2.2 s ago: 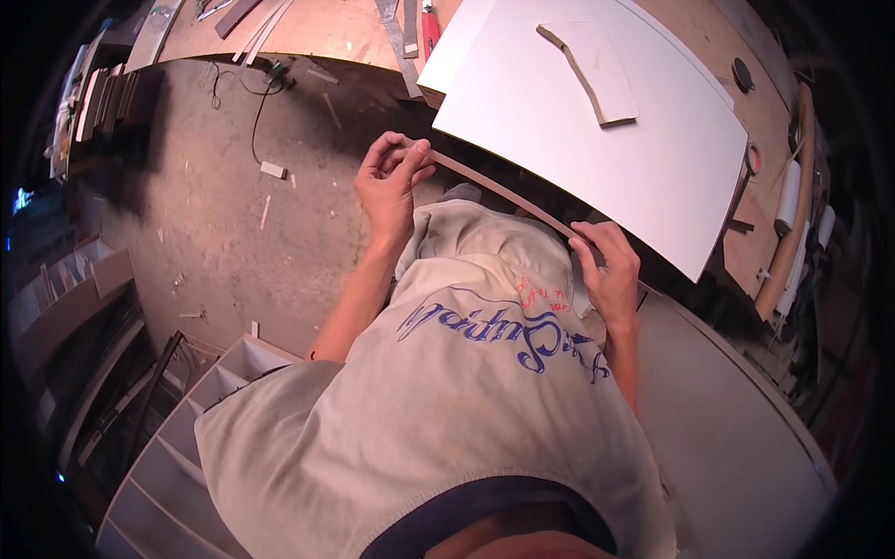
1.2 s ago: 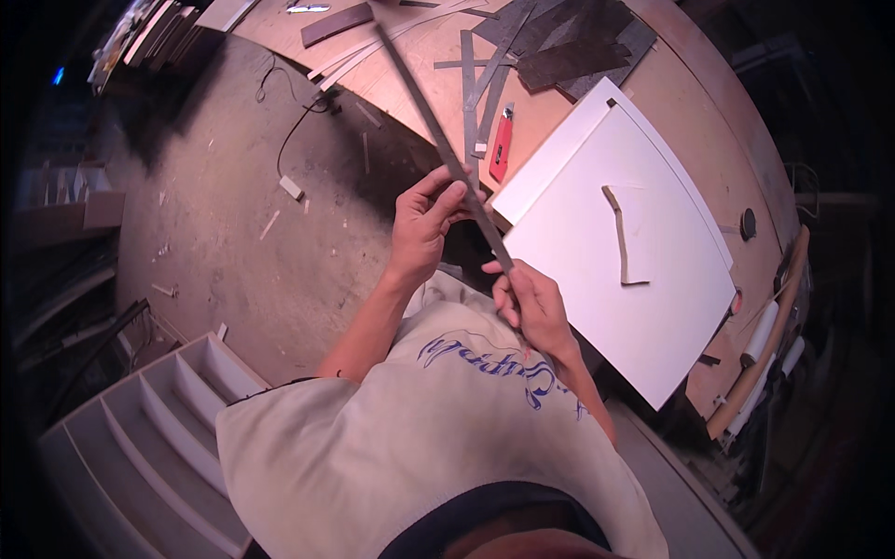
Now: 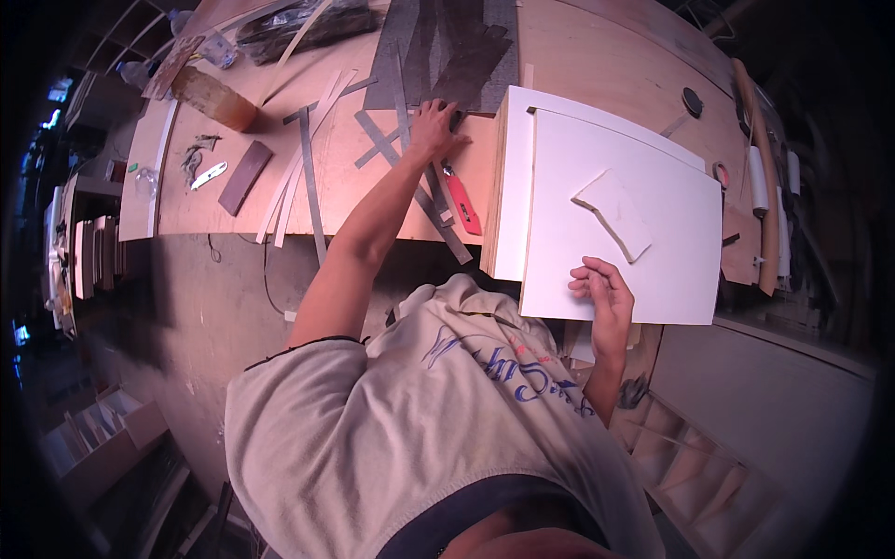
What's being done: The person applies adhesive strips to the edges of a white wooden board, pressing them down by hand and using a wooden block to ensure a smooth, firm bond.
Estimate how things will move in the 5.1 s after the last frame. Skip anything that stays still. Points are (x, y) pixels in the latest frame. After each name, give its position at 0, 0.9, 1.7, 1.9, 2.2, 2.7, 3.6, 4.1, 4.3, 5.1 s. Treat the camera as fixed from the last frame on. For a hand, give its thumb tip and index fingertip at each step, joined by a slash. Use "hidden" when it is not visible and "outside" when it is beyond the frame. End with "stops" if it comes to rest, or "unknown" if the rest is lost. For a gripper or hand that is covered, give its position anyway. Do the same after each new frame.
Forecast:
long dark edge banding strip: hidden hidden hidden hidden hidden hidden (428, 26) (453, 51) (448, 70) (419, 44)
bunch of dark laminate strips: (431, 49) (431, 49) (428, 37) (428, 34) (430, 33) (425, 42) outside (431, 18) (424, 15) (411, 83)
left hand: (461, 127)/(452, 105) (409, 123)/(389, 120) (427, 80)/(420, 70) (430, 76)/(420, 72) (434, 79)/(420, 70) (428, 76)/(419, 75) (442, 50)/(437, 47) (444, 90)/(443, 84) (435, 107)/(443, 89) (408, 73)/(402, 75)
right hand: (592, 274)/(584, 260) (607, 281)/(599, 268) (617, 277)/(608, 264) (640, 295)/(630, 279) (600, 306)/(589, 286) (583, 249)/(572, 233) (552, 225)/(541, 213) (440, 85)/(450, 88) (435, 91)/(447, 92) (501, 94)/(500, 87)

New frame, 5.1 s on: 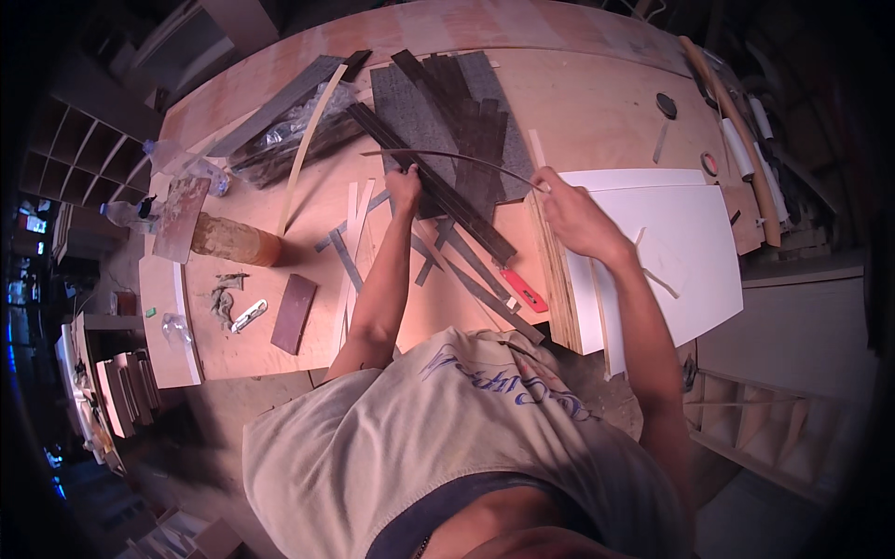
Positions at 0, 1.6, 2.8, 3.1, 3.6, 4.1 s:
long dark edge banding strip: (454, 155) (637, 365) (656, 363) (653, 355) (650, 347) (649, 345)
left hand: (417, 167)/(410, 169) (558, 364)/(541, 353) (574, 382)/(558, 379) (566, 374)/(554, 371) (562, 368)/(550, 367) (556, 364)/(544, 365)
right hand: (550, 195)/(543, 185) (701, 357)/(700, 350) (708, 335)/(709, 332) (705, 333)/(707, 331) stops

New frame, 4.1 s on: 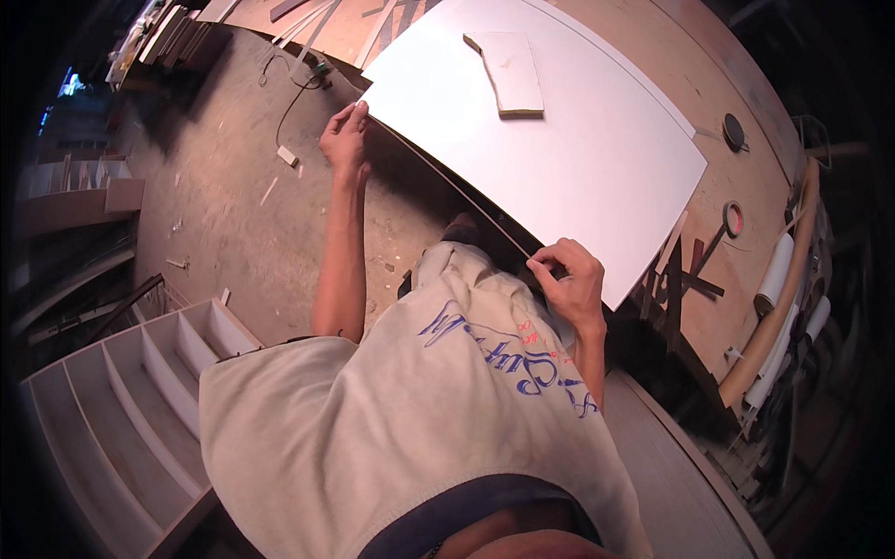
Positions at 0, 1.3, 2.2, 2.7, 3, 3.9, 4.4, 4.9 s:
long dark edge banding strip: (454, 186) (454, 179) (477, 203) (482, 208) (477, 209) (483, 212) (482, 210) (481, 204)
left hand: (363, 103)/(358, 103) (380, 111)/(374, 112) (427, 156)/(427, 155) (483, 194)/(480, 200) (482, 193)/(478, 199) (556, 260)/(549, 269) (595, 306)/(590, 297) (569, 332)/(570, 322)
right hand: (537, 261)/(543, 261) (540, 258)/(545, 258) (553, 259)/(557, 247) (648, 279)/(662, 268) (622, 269)/(635, 265) (613, 263)/(624, 263) (617, 266)/(625, 261) (627, 274)/(644, 271)

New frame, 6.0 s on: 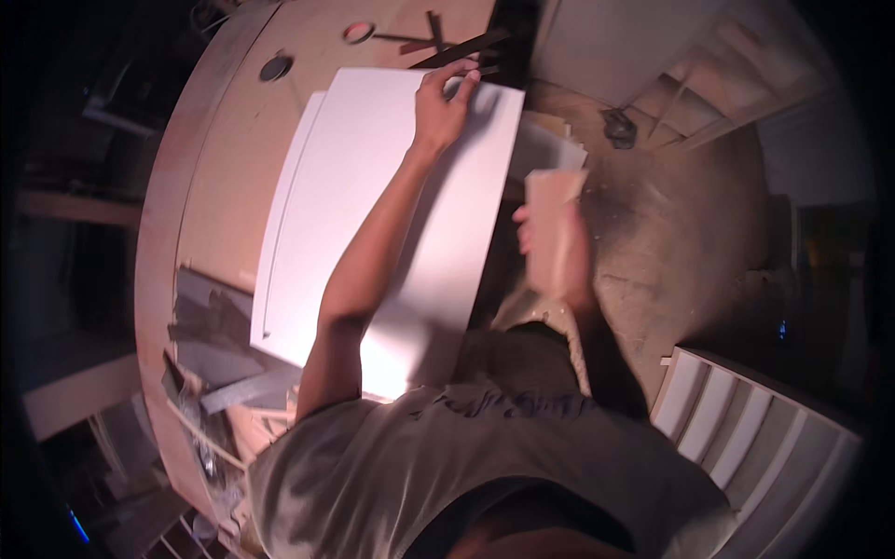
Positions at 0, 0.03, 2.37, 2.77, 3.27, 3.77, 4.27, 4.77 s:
large white wooden board: (392, 224) (393, 217) hidden (399, 244) (404, 217) (342, 197) (369, 229) (365, 225)
small white-faced wooden block: (554, 231) (543, 246) hidden (593, 266) (519, 202) (410, 79) (364, 93) (396, 246)
left hand: (468, 81)/(471, 79) (492, 70)/(493, 64) unknown
right hand: (563, 211)/(530, 202) (558, 220)/(522, 219) (482, 443)/(478, 403) (601, 260)/(573, 243) (515, 165)/(481, 175) (404, 37)/(379, 48) (335, 68)/(325, 89) (371, 233)/(321, 198)

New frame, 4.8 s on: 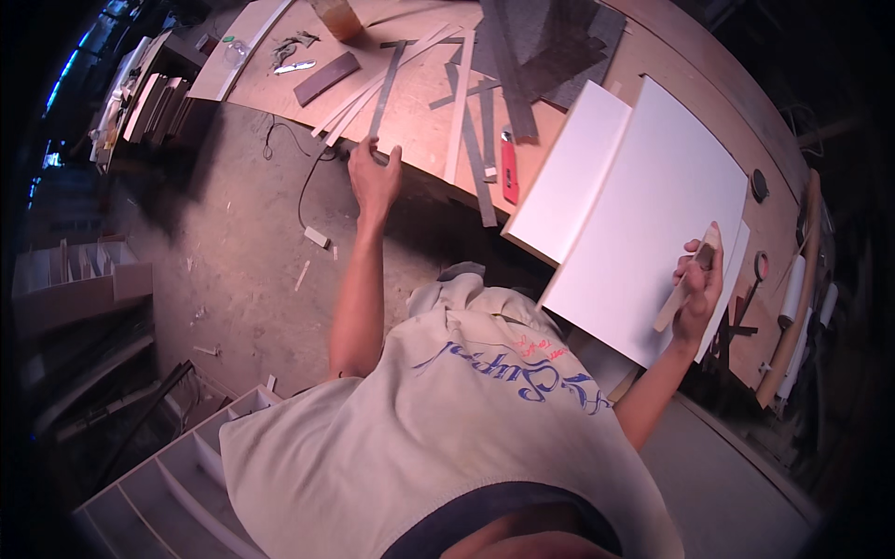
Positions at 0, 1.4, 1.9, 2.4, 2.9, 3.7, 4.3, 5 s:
small white-faced wooden block: (685, 284) (560, 190) stops
grey edge banding strip with tan back: (385, 95) (535, 112) (623, 184) (589, 311) (601, 319) (600, 310) (599, 305) (590, 329)
left hand: (398, 149)/(372, 138) (404, 137)/(436, 178) (409, 112)/(482, 166) (519, 233)/(521, 239) (531, 257)/(525, 253) (531, 254)/(522, 248) (529, 253)/(516, 249) (529, 292)/(522, 271)
right hand: (690, 263)/(710, 223) (516, 69)/(516, 70) (695, 170)/(682, 156) (638, 379)/(640, 362) (666, 373)/(672, 374) (673, 356)/(676, 362) (679, 363)/(678, 360) (763, 276)/(776, 264)

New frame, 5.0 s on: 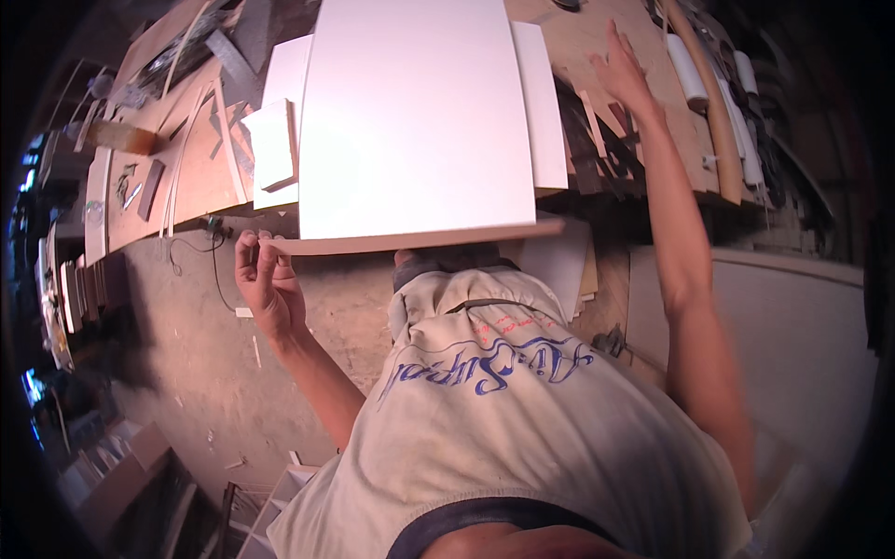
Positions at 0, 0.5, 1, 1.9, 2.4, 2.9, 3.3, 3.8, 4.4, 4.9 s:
grey edge banding strip with tan back: (413, 240) (396, 266) (383, 243) (388, 238) (386, 236) (395, 234) (387, 230) (410, 222) (416, 227) (422, 239)
left hand: (267, 250)/(254, 238) (328, 264)/(327, 257) (319, 243)/(324, 237) (313, 244)/(318, 240) (314, 241)/(319, 236) (331, 230)/(335, 231) (405, 223)/(404, 225) (416, 220)/(417, 216) (495, 219)/(494, 227) (508, 275)/(495, 237)
right hand: (592, 57)/(601, 36) (475, 268)/(469, 263) (460, 247)/(453, 240) (454, 237)/(450, 232) (453, 235)/(449, 230) (451, 232)/(448, 227) (454, 222)/(449, 214) (483, 189)/(483, 178) (460, 109)/(465, 102) (468, 114)/(470, 110)

